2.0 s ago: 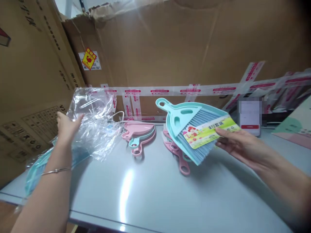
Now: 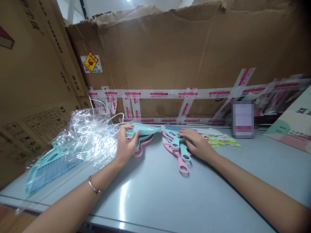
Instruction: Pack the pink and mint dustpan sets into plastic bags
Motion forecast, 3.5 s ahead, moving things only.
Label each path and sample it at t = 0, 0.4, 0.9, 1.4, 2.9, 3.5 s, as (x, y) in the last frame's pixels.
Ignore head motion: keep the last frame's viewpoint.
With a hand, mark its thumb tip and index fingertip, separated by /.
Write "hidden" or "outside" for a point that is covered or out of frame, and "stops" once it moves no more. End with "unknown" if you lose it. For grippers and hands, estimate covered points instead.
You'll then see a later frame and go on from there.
mint dustpan: (143, 129) (138, 125) (145, 175) (166, 150) (165, 158) (163, 156)
mint brush with blue bristles: (176, 136) (179, 134) (179, 134) (179, 134) (179, 134) (183, 131)
left hand: (141, 133)/(135, 130) (114, 121)/(104, 119) (138, 116)/(138, 117) (153, 139)/(155, 131) (151, 145)/(157, 139) (150, 143)/(156, 135)
right hand: (186, 139)/(176, 137) (189, 136)/(181, 129) (172, 150)/(166, 145) (175, 143)/(176, 141) (188, 143)/(181, 138) (196, 135)/(194, 135)

